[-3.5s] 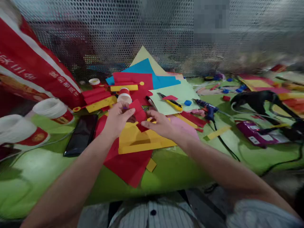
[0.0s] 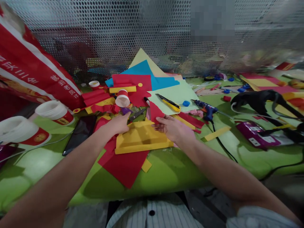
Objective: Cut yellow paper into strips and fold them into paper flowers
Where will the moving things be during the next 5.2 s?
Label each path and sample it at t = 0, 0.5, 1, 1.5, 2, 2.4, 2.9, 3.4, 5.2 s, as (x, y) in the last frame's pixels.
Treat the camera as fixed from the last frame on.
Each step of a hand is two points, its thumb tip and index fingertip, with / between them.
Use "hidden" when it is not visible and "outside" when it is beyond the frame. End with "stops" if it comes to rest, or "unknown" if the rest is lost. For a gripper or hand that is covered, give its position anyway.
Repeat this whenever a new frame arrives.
small red paper piece: (156, 115) (157, 114) (158, 113) (161, 107) (171, 99) (167, 100) (165, 101) (164, 104) (161, 106)
scissors with red and yellow handles: (131, 118) (125, 108) (104, 86) (134, 107) (140, 118) (142, 123) (144, 125) (143, 125) (142, 126)
left hand: (126, 128)/(130, 114) (121, 117)/(120, 103) (107, 91)/(102, 80) (151, 117)/(140, 111) (136, 128)/(139, 120) (136, 133)/(140, 118) (137, 133)/(142, 120) (137, 132)/(140, 121) (137, 132)/(143, 125)
right hand: (155, 118)/(159, 118) (154, 118)/(160, 118) (156, 117)/(159, 116) (158, 115)/(161, 115) (169, 108)/(170, 109) (165, 111)/(165, 111) (164, 112)/(164, 113) (161, 113)/(160, 114) (160, 114)/(158, 115)

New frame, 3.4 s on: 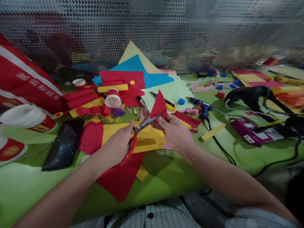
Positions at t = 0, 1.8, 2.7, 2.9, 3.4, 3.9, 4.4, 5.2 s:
small red paper piece: (160, 110) (157, 111) (155, 115) (155, 115) (154, 119) (154, 120) (145, 131) (152, 114)
scissors with red and yellow handles: (137, 130) (135, 131) (137, 131) (138, 131) (137, 131) (133, 125) (132, 120) (127, 124)
left hand: (130, 138)/(134, 124) (130, 139)/(136, 129) (134, 137)/(139, 130) (134, 139)/(140, 132) (134, 140)/(140, 141) (134, 134)/(136, 136) (145, 130)/(139, 119) (124, 133)/(126, 124)
right hand: (155, 116)/(155, 117) (155, 118)/(153, 118) (152, 120)/(151, 121) (153, 120)/(151, 122) (151, 120)/(150, 121) (149, 120)/(150, 121) (143, 139)/(143, 131) (153, 117)/(156, 118)

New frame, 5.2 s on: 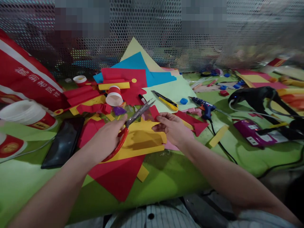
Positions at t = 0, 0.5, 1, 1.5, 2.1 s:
scissors with red and yellow handles: (129, 122) (131, 130) stops
left hand: (125, 132)/(128, 122) (128, 136)/(132, 133) (132, 134)/(139, 131) (129, 136)/(139, 130) (130, 136)/(137, 130)

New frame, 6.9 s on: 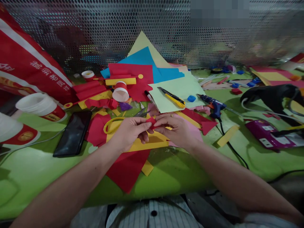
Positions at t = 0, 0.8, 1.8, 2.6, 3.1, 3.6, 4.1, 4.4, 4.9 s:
small red paper piece: (151, 123) (155, 126) (154, 124) (154, 125) (154, 123) (153, 125) (153, 125) (149, 75) (139, 76)
left hand: (154, 125)/(152, 129) (153, 133)/(155, 137) (150, 129)/(148, 135) (150, 127)/(149, 132) (153, 126)/(151, 130) (152, 127)/(149, 132) (150, 127)/(147, 133) (144, 125)/(145, 126) (134, 124)/(135, 127)
right hand: (156, 127)/(155, 129) (154, 129)/(158, 123) (155, 120)/(155, 125) (152, 123)/(157, 129) (153, 122)/(156, 127) (152, 124)/(156, 126) (152, 124)/(156, 128) (146, 77)/(151, 79) (139, 74)/(142, 75)

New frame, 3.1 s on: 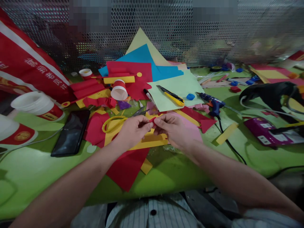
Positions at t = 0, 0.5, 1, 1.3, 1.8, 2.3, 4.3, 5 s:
small red paper piece: (153, 122) (152, 124) (152, 124) (148, 73) (137, 74) (137, 93) (165, 99) (163, 100)
scissors with red and yellow handles: (130, 117) (130, 117) (130, 117) (130, 117) (130, 117) (132, 116) (142, 114) (143, 115)
left hand: (152, 125)/(150, 129) (151, 126)/(147, 131) (149, 125)/(146, 131) (143, 124)/(144, 125) (133, 122)/(134, 126) (130, 108)/(131, 110) (136, 127)/(142, 110) (134, 129)/(142, 110)
right hand: (152, 120)/(155, 125) (151, 122)/(154, 125) (151, 122)/(154, 126) (144, 75)/(149, 76) (138, 72)/(140, 73) (131, 93)/(136, 95) (164, 98)/(166, 100) (158, 101)/(161, 104)

